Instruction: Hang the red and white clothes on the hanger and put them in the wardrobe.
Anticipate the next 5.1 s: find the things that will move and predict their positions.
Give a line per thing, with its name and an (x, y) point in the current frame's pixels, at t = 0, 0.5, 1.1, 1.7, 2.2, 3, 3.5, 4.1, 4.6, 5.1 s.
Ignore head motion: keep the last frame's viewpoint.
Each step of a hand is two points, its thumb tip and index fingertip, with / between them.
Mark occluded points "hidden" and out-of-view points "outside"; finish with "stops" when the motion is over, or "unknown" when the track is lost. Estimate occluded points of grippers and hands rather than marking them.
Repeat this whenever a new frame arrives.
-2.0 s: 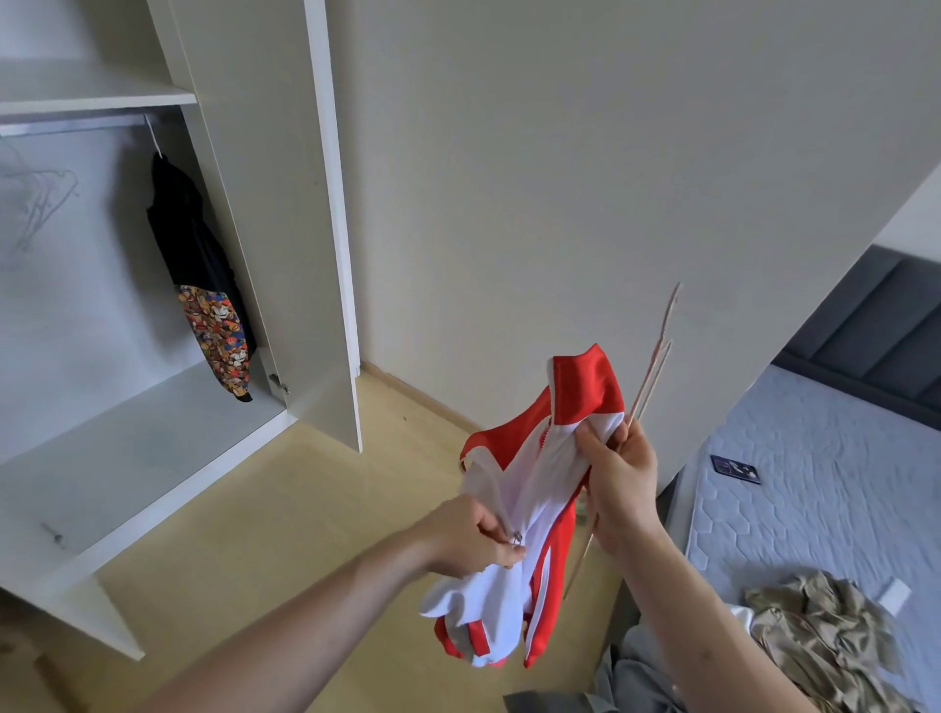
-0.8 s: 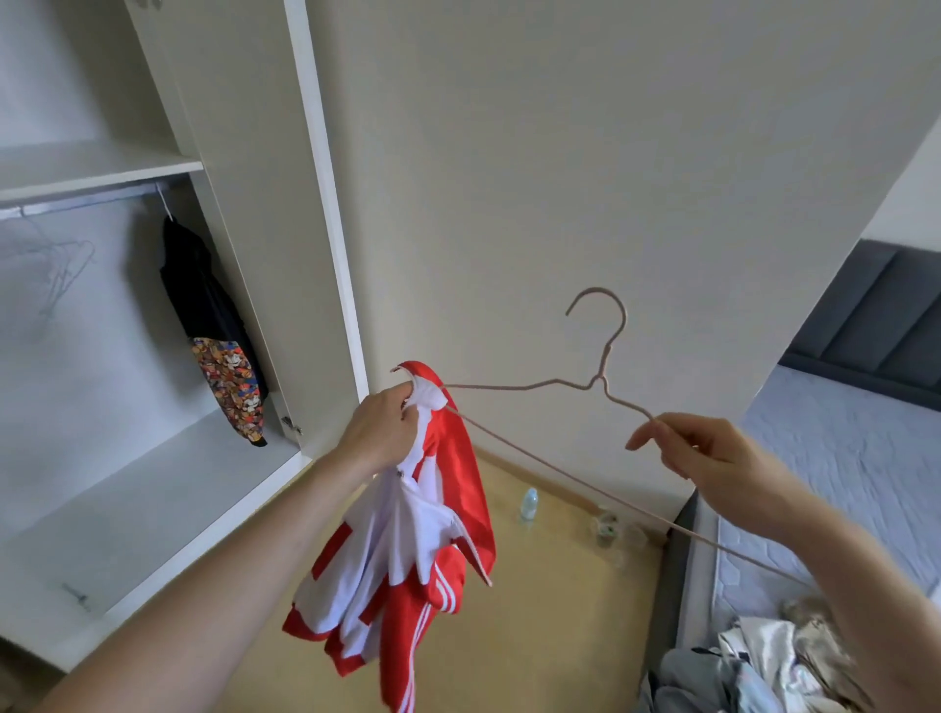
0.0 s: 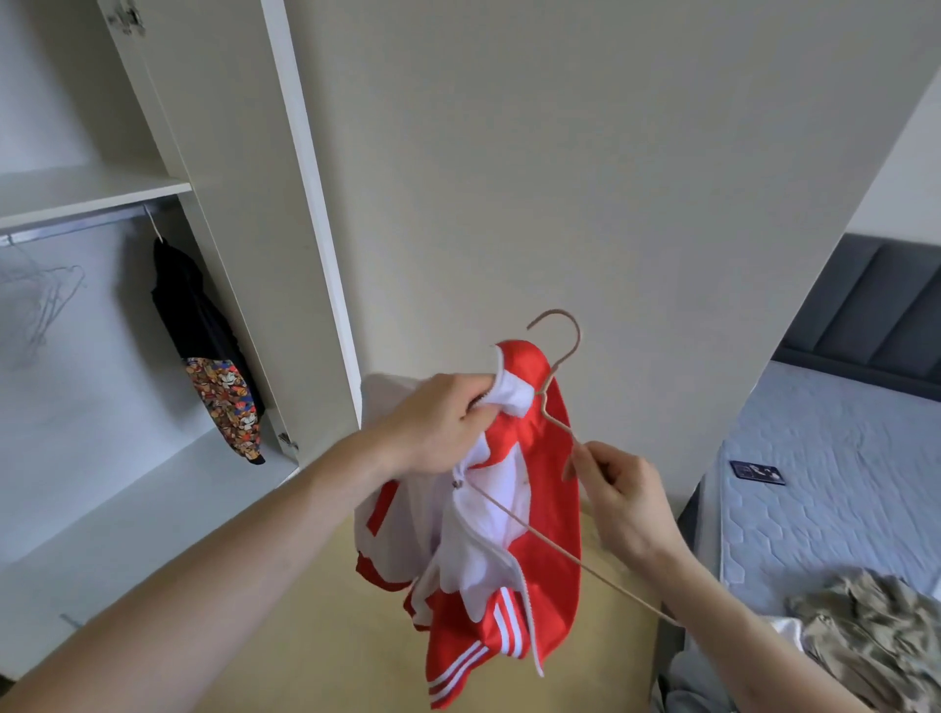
red and white zip jacket: (470, 522) (480, 467) (448, 468) (445, 447) (480, 449) (512, 492) (486, 504) (501, 549) (516, 546) (501, 561)
pink wire hanger: (537, 448) (577, 414) (570, 326) (486, 313) (509, 361) (536, 328) (534, 350) (549, 396) (547, 419) (524, 439)
left hand: (493, 402)/(498, 421) (513, 357)/(503, 330) (493, 285)/(474, 303) (411, 293)/(403, 310) (436, 351)/(433, 369) (473, 347)/(444, 379) (468, 373)/(447, 368) (527, 474)/(485, 464) (508, 491)/(488, 493) (484, 506)/(464, 517)
right hand: (577, 446)/(574, 486) (625, 421)/(618, 471) (597, 477)/(587, 506) (641, 417)/(630, 424) (611, 288)/(595, 310) (527, 450)/(531, 451) (546, 448)/(539, 460) (542, 440)/(528, 444) (562, 446)/(553, 457) (539, 454)/(523, 471)

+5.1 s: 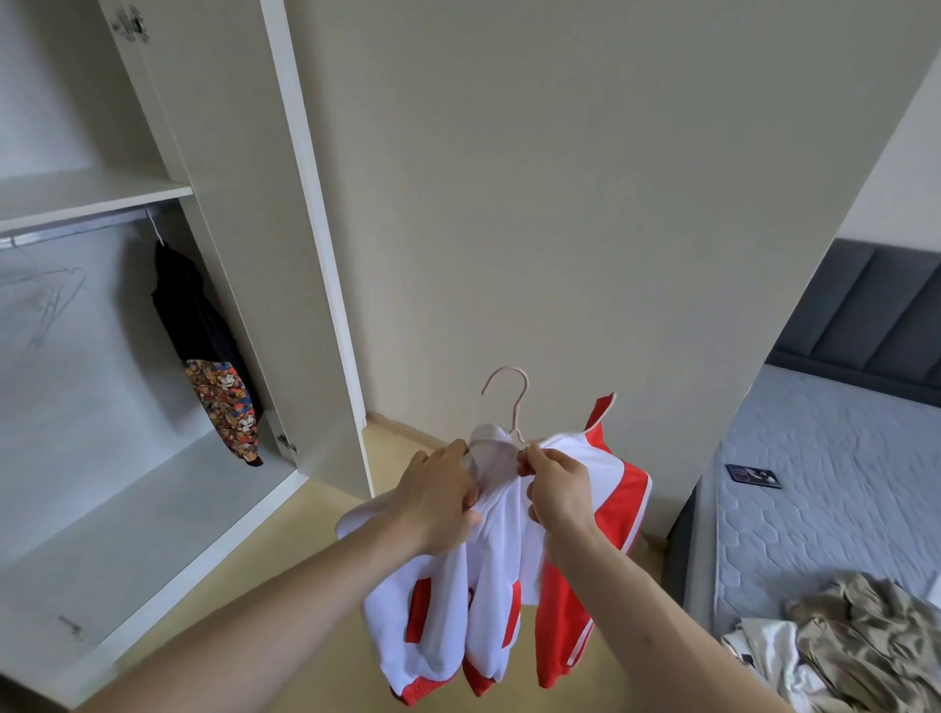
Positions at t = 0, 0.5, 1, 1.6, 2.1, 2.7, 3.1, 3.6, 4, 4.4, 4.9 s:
red and white zip jacket: (493, 559) (491, 547) (482, 570) (441, 537) (392, 473) (281, 423) (236, 397) (204, 375) (182, 360) (184, 349) (189, 352)
pink wire hanger: (516, 438) (513, 431) (491, 449) (440, 419) (357, 337) (243, 286) (169, 268) (123, 255) (124, 238) hidden hidden
left hand: (477, 505)/(457, 515) (507, 470)/(478, 495) (488, 520)/(465, 523) (413, 461)/(389, 460) (346, 373)/(324, 363) (166, 315)/(152, 314) (0, 252)/outside outside outside outside outside
right hand: (531, 453)/(515, 470) (522, 452)/(511, 465) (522, 458)/(510, 472) (524, 430)/(526, 418) (431, 361)/(455, 370) (307, 319)/(328, 329) (221, 304)/(208, 313) (160, 287)/(160, 297) (152, 270)/(150, 277) (145, 256)/(138, 260) (142, 249)/(145, 259)

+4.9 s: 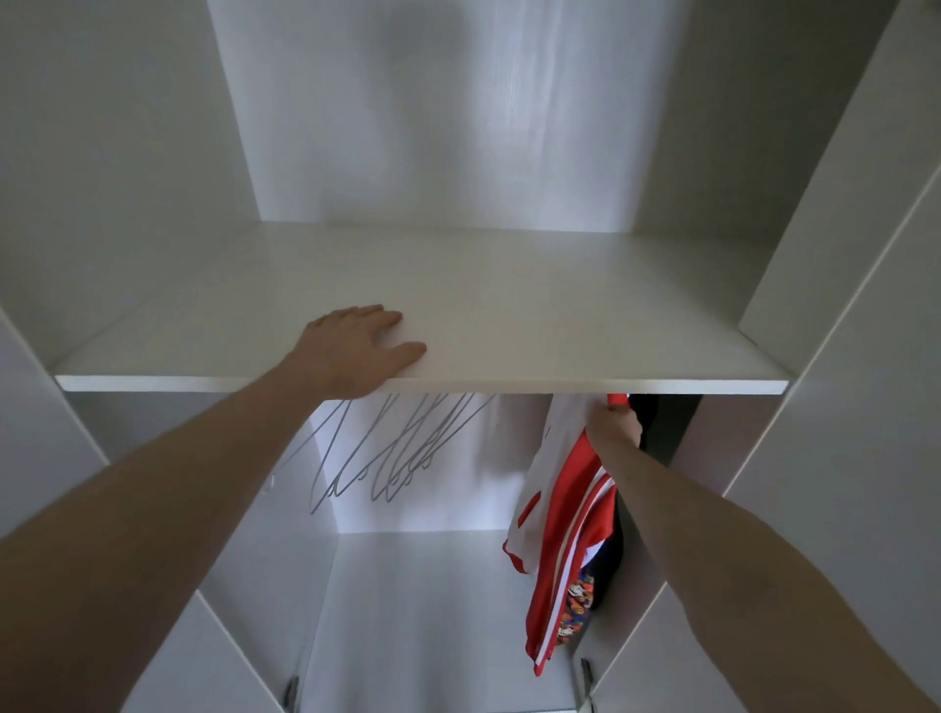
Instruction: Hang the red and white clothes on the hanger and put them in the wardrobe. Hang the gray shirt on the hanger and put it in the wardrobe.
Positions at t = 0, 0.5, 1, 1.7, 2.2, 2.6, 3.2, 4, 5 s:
red and white zip jacket: (563, 515) (566, 519) (564, 493) stops
white wire hanger: hidden hidden (442, 437) (439, 435) (484, 437) (514, 478) (551, 645) hidden hidden
left hand: (419, 342)/(397, 309) (418, 342)/(396, 311) (420, 343)/(396, 312) (419, 341)/(396, 309) (421, 342)/(396, 313) (422, 342)/(396, 315) (412, 340)/(409, 329) outside unknown
right hand: (607, 410)/(600, 418) (598, 445)/(615, 432) (452, 487)/(455, 469) (441, 439)/(434, 447) (485, 460)/(476, 446) (513, 526)/(503, 512) outside unknown

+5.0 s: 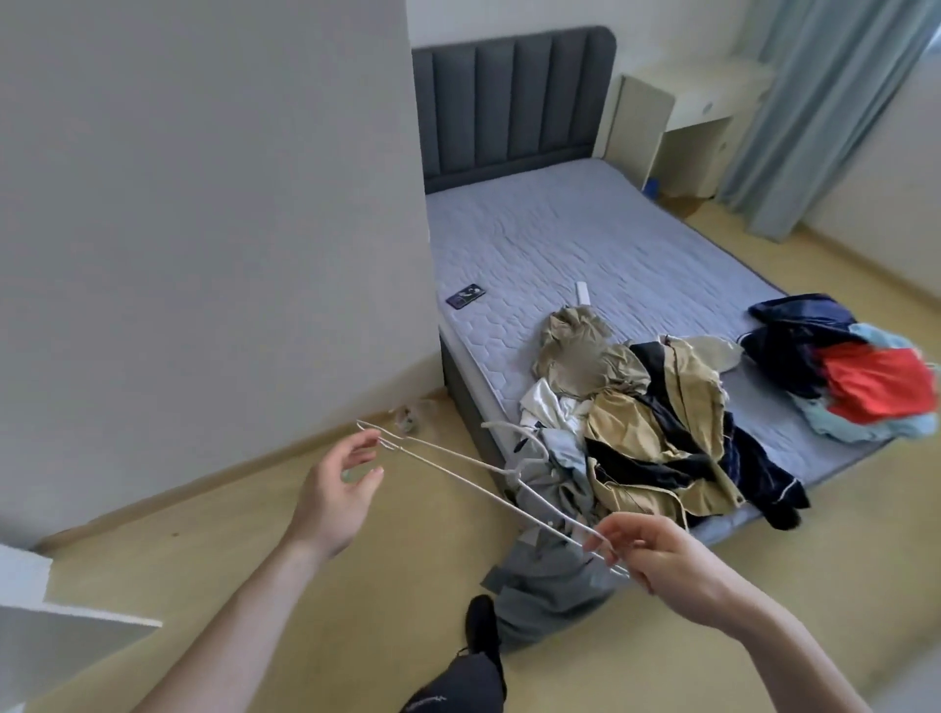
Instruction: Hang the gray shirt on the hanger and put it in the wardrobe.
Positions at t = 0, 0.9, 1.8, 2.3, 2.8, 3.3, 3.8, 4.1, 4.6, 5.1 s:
white wire hanger: (500, 485) (609, 371) (634, 405) (630, 376) (566, 439) (522, 352) (506, 358) (485, 331) (515, 269) (543, 298)
gray shirt: (547, 551) (547, 551) (538, 529) (514, 511) (463, 458) (415, 510) (410, 499) (472, 506) (494, 475) (414, 500)
left hand: (376, 471)/(378, 440) (522, 443)/(524, 437) (583, 442)/(579, 442) (539, 396)/(542, 393) (493, 317)/(496, 299) (371, 360)/(325, 312) (345, 419)/(305, 329) (465, 519)/(419, 435) (460, 542)/(465, 532) (295, 444)/(336, 449)
right hand: (626, 554)/(585, 553) (641, 402)/(632, 405) (668, 427)/(668, 429) (659, 411)/(661, 401) (532, 492)/(543, 450) (501, 451)/(509, 418) (488, 415)/(534, 419) (481, 385)/(530, 383) (496, 317)/(547, 326) (523, 340)/(555, 348)

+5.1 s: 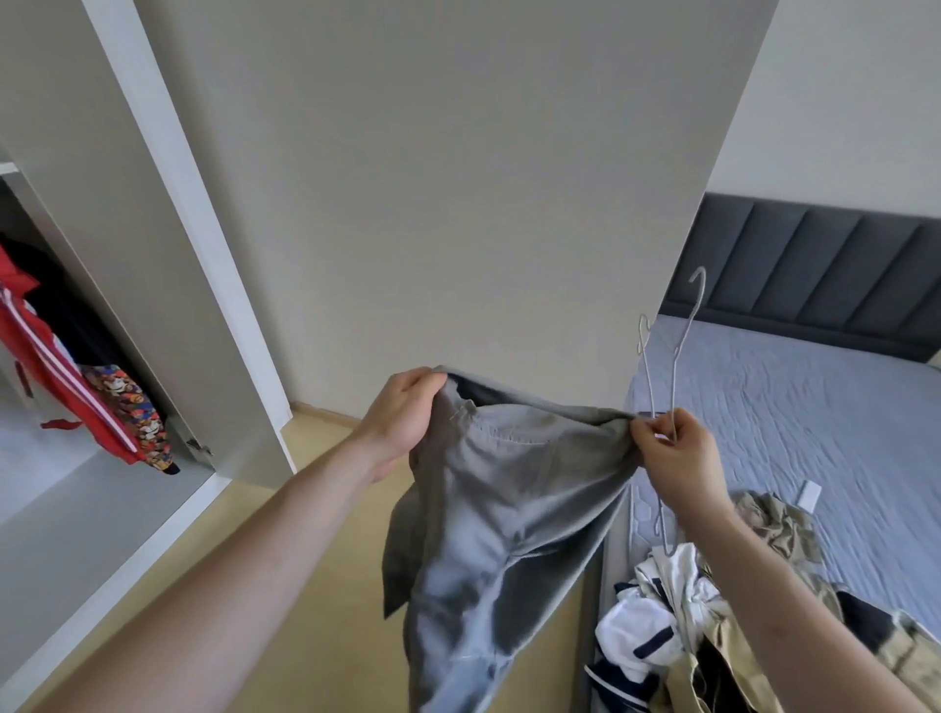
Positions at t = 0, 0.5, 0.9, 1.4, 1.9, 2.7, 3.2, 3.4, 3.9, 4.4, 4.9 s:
white wire hanger: (665, 397) (551, 424) (584, 371) (562, 351) (612, 374) (594, 301) (578, 274) (553, 270) (648, 252) (679, 298) (645, 308)
gray shirt: (493, 522) (460, 517) (485, 507) (552, 560) (509, 536) (478, 465) (508, 464) (518, 469) (516, 492) (511, 446) (453, 441)
left hand: (439, 372)/(456, 395) (504, 335)/(524, 343) (442, 350)/(462, 330) (549, 482)/(537, 463) (520, 369)/(550, 390) (452, 306)/(390, 336) (436, 283)/(421, 332) (452, 288)/(413, 332) (570, 400)/(540, 375) (419, 334)/(395, 354) (411, 266)/(398, 287)
right hand: (634, 424)/(657, 446) (455, 471)/(507, 456) (543, 401)/(578, 427) (537, 382)/(565, 391) (576, 391)/(616, 414) (562, 344)/(610, 349) (559, 325)/(617, 323) (557, 312)/(607, 317) (586, 280)/(632, 304) (629, 317)/(672, 334) (632, 312)/(658, 360)

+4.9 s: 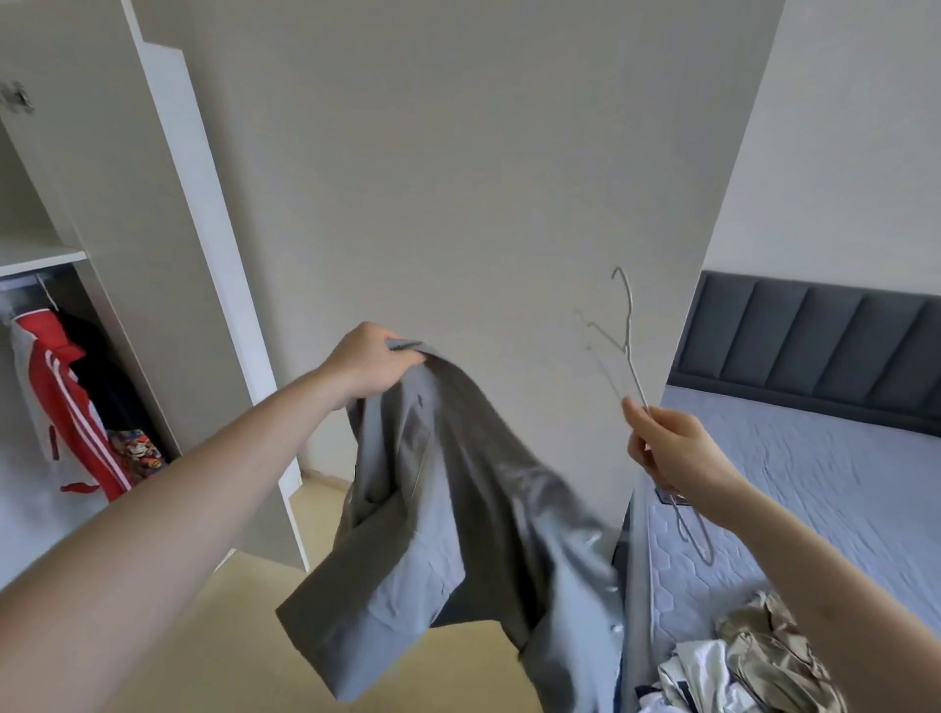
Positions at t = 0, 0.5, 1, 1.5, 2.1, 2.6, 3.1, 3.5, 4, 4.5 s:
white wire hanger: (635, 397) (578, 474) (513, 470) (566, 418) (593, 334) (606, 326) (603, 338) (663, 405) (576, 423) (503, 449)
gray shirt: (456, 522) (361, 549) (365, 538) (429, 548) (553, 555) (571, 552) (568, 555) (511, 543) (386, 522) (361, 524)
left hand: (421, 353)/(409, 373) (390, 381)/(370, 391) (411, 339)/(365, 361) (396, 340)/(406, 358) (469, 474)/(487, 434) (534, 548)/(533, 476) (525, 567)/(522, 561) (421, 387)/(394, 406) (398, 353)/(379, 373) (426, 342)/(392, 351)
right hand: (624, 400)/(651, 446) (628, 455)/(612, 483) (552, 465)/(545, 498) (557, 448)/(592, 462) (588, 408)/(588, 395) (623, 416)/(631, 405) (634, 429)/(631, 417) (657, 448)/(665, 450) (612, 410)/(610, 457) (536, 431)/(538, 482)

